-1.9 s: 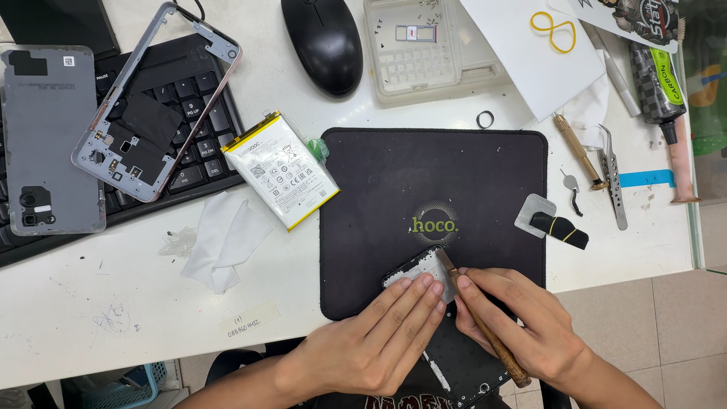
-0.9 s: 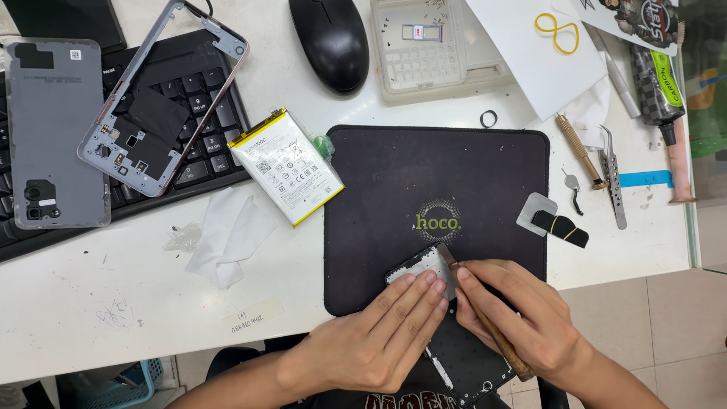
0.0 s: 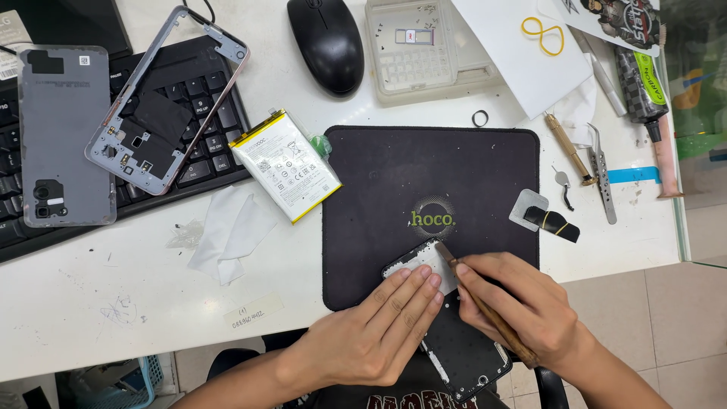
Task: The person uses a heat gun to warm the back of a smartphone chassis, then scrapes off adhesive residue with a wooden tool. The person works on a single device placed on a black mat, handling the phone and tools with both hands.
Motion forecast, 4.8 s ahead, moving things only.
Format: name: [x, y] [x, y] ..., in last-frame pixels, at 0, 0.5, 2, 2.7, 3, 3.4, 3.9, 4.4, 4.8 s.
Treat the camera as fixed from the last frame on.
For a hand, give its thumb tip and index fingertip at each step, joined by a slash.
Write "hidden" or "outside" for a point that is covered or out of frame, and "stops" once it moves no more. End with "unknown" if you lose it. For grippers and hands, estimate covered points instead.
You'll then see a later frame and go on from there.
wooden-handled scraper: [486, 307] [497, 292] [510, 277] [490, 275] [491, 276] [496, 274] [494, 276] [516, 263] [509, 275]
silver and black phone chassis: [445, 322] [445, 329] [431, 332] stops
left hand: [411, 325]/[432, 291] [406, 331]/[425, 293] [409, 325]/[415, 299] stops
right hand: [457, 280]/[462, 263] [464, 273]/[463, 259] [475, 271]/[466, 251] [463, 275]/[453, 256] [464, 275]/[453, 255] [464, 271]/[455, 253] [465, 273]/[455, 252] [484, 257]/[474, 239] [475, 268]/[469, 251]

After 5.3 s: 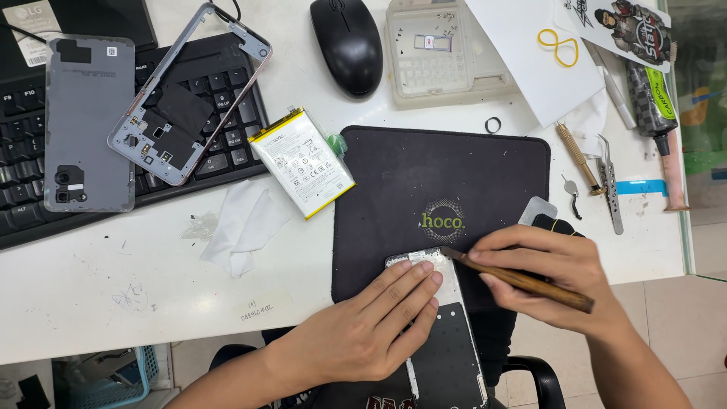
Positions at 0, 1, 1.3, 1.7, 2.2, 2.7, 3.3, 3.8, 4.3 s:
wooden-handled scraper: [518, 279] [512, 275] [515, 269] [512, 260] [504, 265] [501, 259] [509, 258] [505, 262] [497, 276]
left hand: [416, 325]/[424, 299] [416, 327]/[425, 299] [415, 328]/[426, 300] [415, 330]/[427, 299] [410, 318]/[412, 300] stops
right hand: [481, 274]/[474, 253] [480, 276]/[464, 263] [474, 272]/[462, 259] [479, 263]/[473, 248] [471, 266]/[468, 248] [468, 267]/[463, 250] [474, 263]/[474, 244] [470, 265]/[469, 245] [456, 272]/[460, 254]

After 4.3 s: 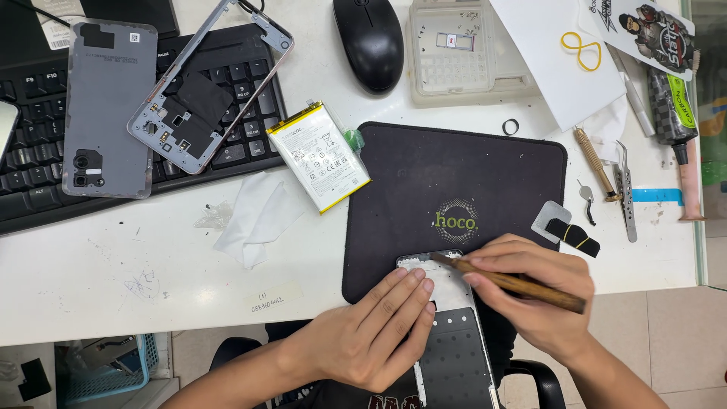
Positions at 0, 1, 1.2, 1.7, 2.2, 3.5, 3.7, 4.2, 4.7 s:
wooden-handled scraper: [509, 282] [508, 279] [508, 275] [502, 263] [497, 262] [504, 269] [500, 276] [508, 270] [505, 265]

